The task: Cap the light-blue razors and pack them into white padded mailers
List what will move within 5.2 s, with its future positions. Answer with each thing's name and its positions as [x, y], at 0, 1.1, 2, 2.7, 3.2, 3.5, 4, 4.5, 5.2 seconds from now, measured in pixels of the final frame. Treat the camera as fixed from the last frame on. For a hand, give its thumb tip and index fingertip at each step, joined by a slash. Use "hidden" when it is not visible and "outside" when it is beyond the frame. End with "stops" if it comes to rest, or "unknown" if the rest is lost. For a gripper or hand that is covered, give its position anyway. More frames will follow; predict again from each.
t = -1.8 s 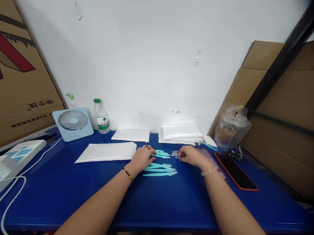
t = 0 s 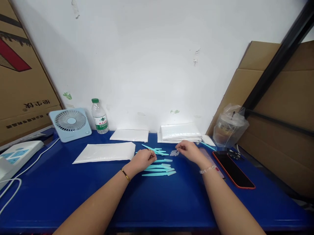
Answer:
light-blue razor: hidden [158, 151] [161, 162] [159, 161] hidden hidden hidden hidden hidden
left hand: [156, 158]/[155, 160] [153, 149]/[154, 151] [159, 160]/[156, 160] [152, 151]/[152, 152] [153, 149]/[152, 153] [157, 154]/[155, 157] [151, 156]/[150, 158] [152, 153]/[151, 154] [149, 152]/[150, 151]
right hand: [178, 150]/[176, 150] [172, 149]/[171, 149] [172, 150]/[171, 151] [173, 147]/[173, 148] [171, 149]/[172, 147] [170, 152]/[170, 151] [173, 151]/[173, 153] [169, 151]/[168, 153] [182, 151]/[180, 150]

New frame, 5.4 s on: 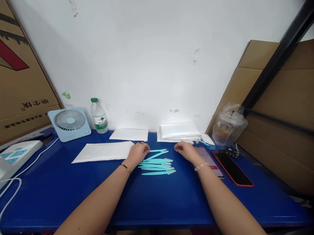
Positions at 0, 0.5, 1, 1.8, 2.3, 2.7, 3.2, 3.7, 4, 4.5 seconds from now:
white padded mailer: [104, 151] [104, 151] [104, 151] [104, 151] [104, 152] [131, 144] [128, 163] [126, 162] [131, 161] [121, 149]
bunch of light-blue razors: [157, 166] [157, 166] [160, 162] [157, 152] [161, 150] [168, 146] [170, 150] [164, 158] [158, 153] hidden
left hand: [148, 150]/[149, 151] [151, 151]/[151, 152] [153, 169]/[154, 162] [143, 137]/[148, 132] [116, 165]/[121, 142] [145, 152]/[144, 138] [138, 185]/[149, 156] [143, 169]/[148, 155] [147, 165]/[153, 150] [142, 143]/[137, 124]
right hand: [177, 150]/[174, 149] [167, 151]/[164, 148] [167, 169]/[163, 162] [164, 158]/[163, 156] [165, 156]/[166, 155] [173, 151]/[173, 150] [175, 155]/[176, 155] [172, 159]/[170, 159] [163, 153]/[160, 153] [137, 123]/[132, 120]

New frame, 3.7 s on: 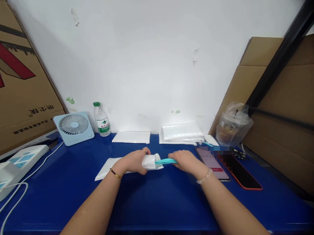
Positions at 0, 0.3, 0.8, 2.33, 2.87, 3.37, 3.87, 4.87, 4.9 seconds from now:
white padded mailer: [128, 166] [133, 164] [131, 151] [132, 134] stops
bunch of light-blue razors: [166, 161] [160, 156] hidden hidden hidden hidden hidden hidden hidden
left hand: [145, 173]/[150, 158] [149, 168]/[155, 153] [143, 146]/[138, 127] [121, 134]/[118, 133] [135, 140]/[135, 140] [162, 157]/[163, 143] [156, 155]/[164, 143] [141, 138]/[143, 135] [139, 137]/[141, 135]
right hand: [174, 162]/[172, 162] [165, 156]/[162, 155] [136, 127]/[132, 124] [145, 130]/[145, 128] [189, 134]/[184, 132] [170, 129]/[168, 123] unknown

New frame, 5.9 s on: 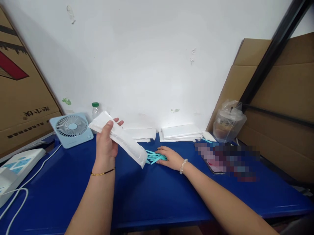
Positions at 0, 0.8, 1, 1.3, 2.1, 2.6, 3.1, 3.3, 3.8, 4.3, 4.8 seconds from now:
white padded mailer: [119, 137] [100, 139] [95, 155] [104, 157] stops
bunch of light-blue razors: [155, 157] [158, 158] [163, 158] [166, 157] [166, 165] stops
left hand: [111, 121]/[112, 118] [110, 127]/[101, 117] [127, 150]/[124, 134] [157, 163]/[157, 147] [156, 150]/[155, 151] [165, 155]/[163, 155] [156, 152]/[155, 150] [159, 157]/[156, 157] [159, 151]/[157, 151] [161, 152]/[160, 155] [158, 152]/[158, 149]
right hand: [157, 163]/[155, 153] [163, 161]/[158, 151] [173, 149]/[168, 147] [172, 151]/[170, 149] [176, 150]/[176, 151] [177, 156]/[178, 155] [173, 153]/[173, 152] [166, 158]/[167, 156] [182, 163]/[181, 158] [178, 156]/[179, 155] [177, 164]/[176, 162]

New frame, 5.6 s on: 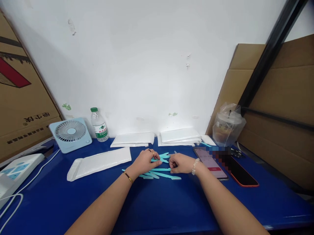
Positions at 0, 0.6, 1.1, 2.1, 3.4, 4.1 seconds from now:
light-blue razor: hidden hidden hidden hidden [154, 150] [159, 156]
clear razor cap: hidden hidden hidden hidden [171, 144] [163, 154]
left hand: [161, 163]/[160, 161] [157, 158]/[157, 159] [161, 160]/[162, 158] [156, 163]/[155, 164] [153, 152]/[151, 154] [158, 157]/[155, 159]
right hand: [172, 174]/[173, 171] [172, 160]/[174, 160] [177, 178]/[177, 174] [167, 165]/[168, 166] [173, 144]/[171, 143] [165, 152]/[163, 154]

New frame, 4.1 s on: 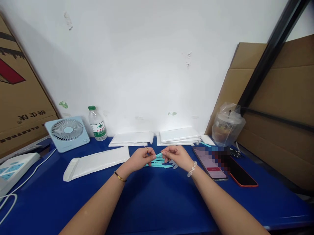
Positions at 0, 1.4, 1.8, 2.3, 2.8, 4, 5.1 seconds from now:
light-blue razor: [158, 155] [153, 177] stops
light-blue razor: hidden [159, 156] [159, 156] [156, 170] stops
light-blue razor: hidden hidden hidden hidden [159, 161] [159, 152] [159, 174]
clear razor cap: [162, 154] [166, 177] stops
clear razor cap: hidden hidden hidden hidden [177, 147] [173, 146] [168, 176]
left hand: [157, 157]/[154, 159] [151, 161]/[150, 161] [151, 160]/[150, 161] [156, 165]/[155, 166] [153, 162]/[152, 163] [153, 155]/[153, 156] [153, 171]/[153, 171]
right hand: [164, 152]/[162, 153] [169, 159]/[168, 160] [170, 159]/[169, 160] [173, 163]/[171, 163] [177, 152]/[177, 150] [173, 143]/[176, 146] [176, 167]/[177, 164]

